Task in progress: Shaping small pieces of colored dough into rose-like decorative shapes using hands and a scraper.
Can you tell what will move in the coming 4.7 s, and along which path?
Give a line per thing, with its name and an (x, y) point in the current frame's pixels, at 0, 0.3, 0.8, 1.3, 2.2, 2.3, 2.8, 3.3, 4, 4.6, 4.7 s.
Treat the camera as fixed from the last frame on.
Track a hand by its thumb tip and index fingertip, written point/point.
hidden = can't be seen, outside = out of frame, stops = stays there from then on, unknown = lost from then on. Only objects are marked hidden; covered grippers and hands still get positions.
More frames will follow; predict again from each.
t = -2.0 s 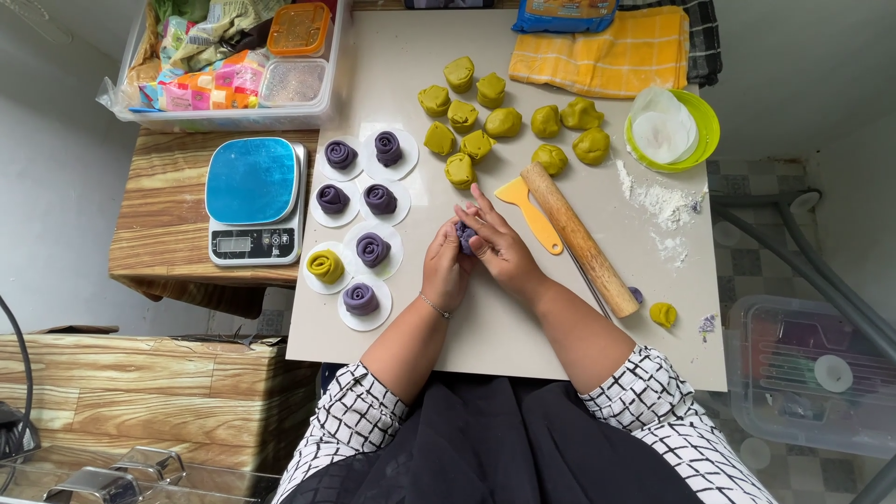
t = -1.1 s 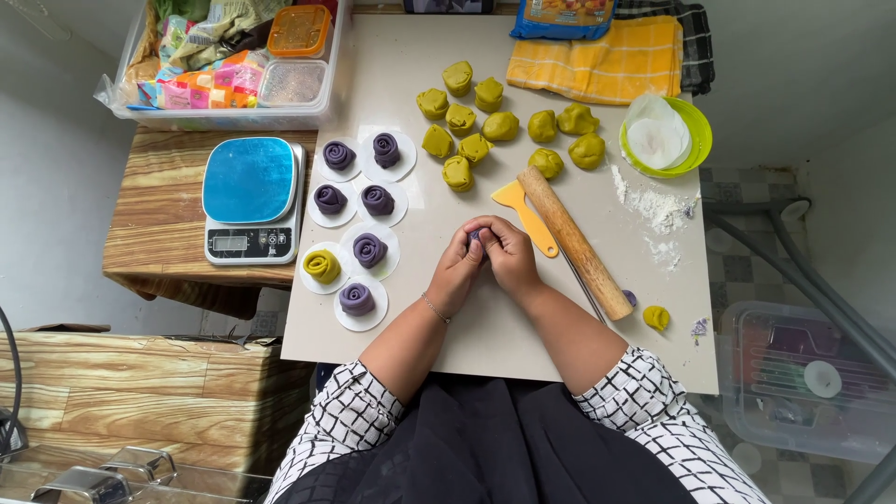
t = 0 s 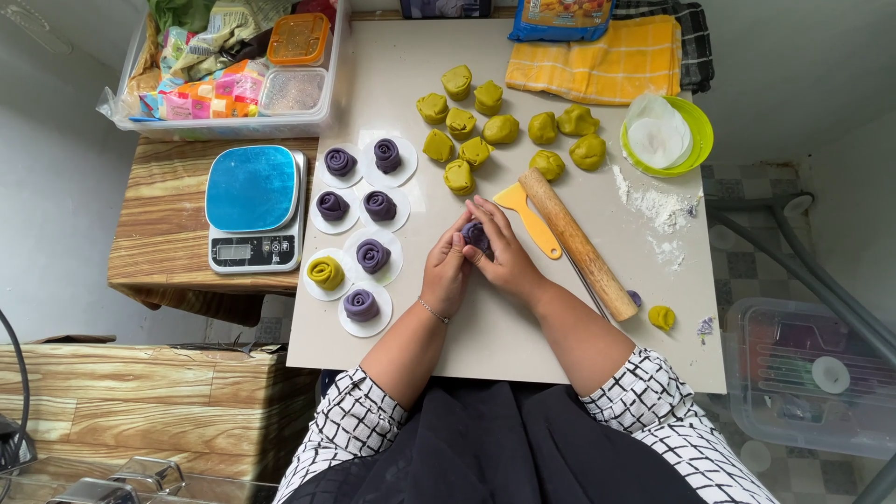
purple dough lump: (476, 237) (481, 235) (493, 230) (484, 235) (455, 253) (454, 256) (445, 259) (467, 246) stops
left hand: (460, 233)/(469, 210) (472, 246)/(478, 230) (463, 243)/(468, 215) (487, 256)/(473, 216) (453, 229)/(471, 241) (457, 230)/(471, 251) (472, 247)/(458, 275) (450, 232)/(473, 230) (478, 250)/(488, 238) (488, 255)/(477, 228) (487, 253)/(472, 216)
right hand: (464, 248)/(468, 205) (483, 237)/(471, 211) (495, 227)/(487, 217) (494, 222)/(483, 211) (490, 227)/(475, 224) (492, 228)/(476, 228) (494, 225)/(477, 229) (503, 215)/(486, 218) stops

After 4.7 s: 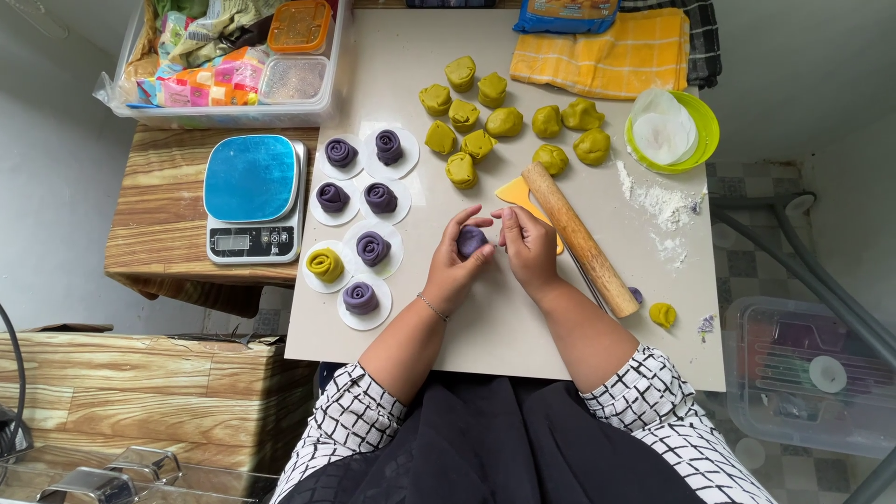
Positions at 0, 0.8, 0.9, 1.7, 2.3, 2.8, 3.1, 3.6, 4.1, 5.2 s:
purple dough lump: (472, 242) hidden hidden (475, 232) (507, 228) (521, 235) (512, 230) (526, 231) hidden (514, 223)
left hand: (490, 246)/(475, 209) (494, 242)/(492, 263) (492, 239)/(486, 272) (460, 240)/(470, 204) (464, 237)/(462, 216) (469, 245)/(464, 220) stops
right hand: (511, 207)/(491, 215) (508, 207)/(490, 216) (508, 208)/(490, 216) (477, 229)/(479, 197) (486, 225)/(484, 211) (500, 226)/(512, 248) (490, 228)/(508, 214) (502, 208)/(504, 235) (505, 212)/(513, 256) (496, 215)/(507, 211)

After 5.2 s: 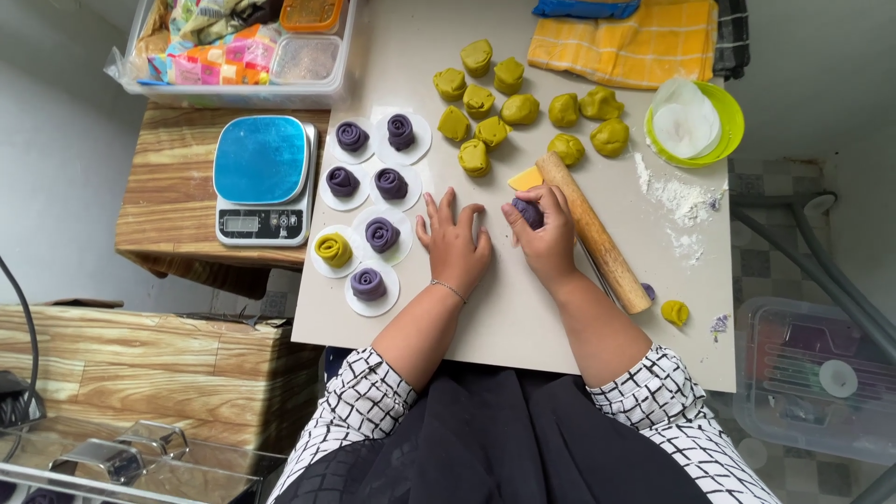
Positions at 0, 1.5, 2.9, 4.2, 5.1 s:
purple dough lump: (528, 213) (528, 240) hidden (519, 226) (479, 226)
right hand: (510, 204)/(521, 200) (500, 222)/(523, 257) (502, 213)/(513, 261) (504, 218)/(496, 219) (488, 228)/(469, 210)

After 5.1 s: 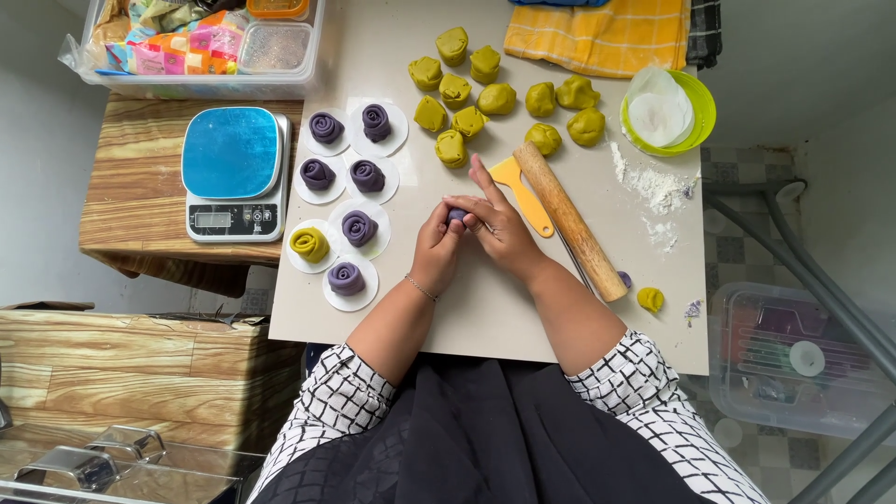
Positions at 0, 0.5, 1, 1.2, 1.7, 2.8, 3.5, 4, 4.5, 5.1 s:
purple dough lump: (456, 216) (459, 218) (478, 215) (482, 215) (469, 212) (481, 221) (437, 214) (456, 225) (457, 231) (460, 237)
left hand: (461, 214)/(471, 197) (458, 220)/(469, 212) (478, 229)/(481, 203) (486, 233)/(483, 205) (477, 226)/(470, 192) (499, 240)/(485, 200) (451, 212)/(444, 203) (450, 214)/(475, 214) (482, 225)/(477, 203) (497, 245)/(480, 257)
right hand: (466, 218)/(445, 200) (460, 220)/(446, 196) (473, 207)/(462, 199) (478, 201)/(469, 202) (477, 204)/(466, 175) (492, 191)/(475, 197) (494, 211)/(474, 168) (517, 189)/(483, 182) (509, 188)/(479, 194) (507, 192)/(500, 196)

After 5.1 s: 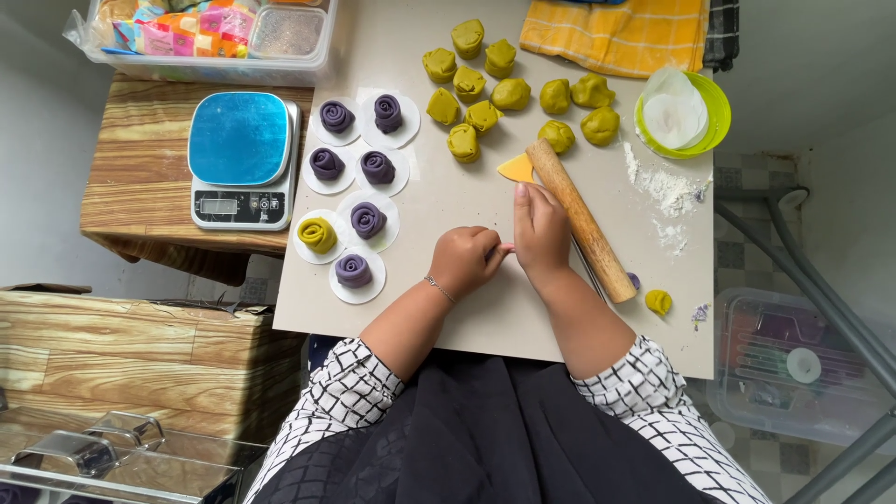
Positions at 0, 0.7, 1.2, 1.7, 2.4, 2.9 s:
purple dough lump: (478, 232) (481, 238) (486, 245) (491, 262) (499, 292) (499, 292)
yellow plastic scraper: (524, 179) (511, 161) stops
wooden rolling pin: (581, 221) (581, 221) (581, 221) (573, 215) (560, 231) (529, 284)
left hand: (509, 242)/(491, 253) (506, 240)/(496, 225) (513, 244)/(504, 246) (520, 260)/(526, 246) (482, 231)/(482, 207) (504, 255)/(486, 260)
right hand: (523, 188)/(514, 191) (523, 192)/(503, 181) (519, 190)/(495, 199) (568, 195)/(581, 183) (557, 259)/(574, 227) (528, 294)/(535, 268)

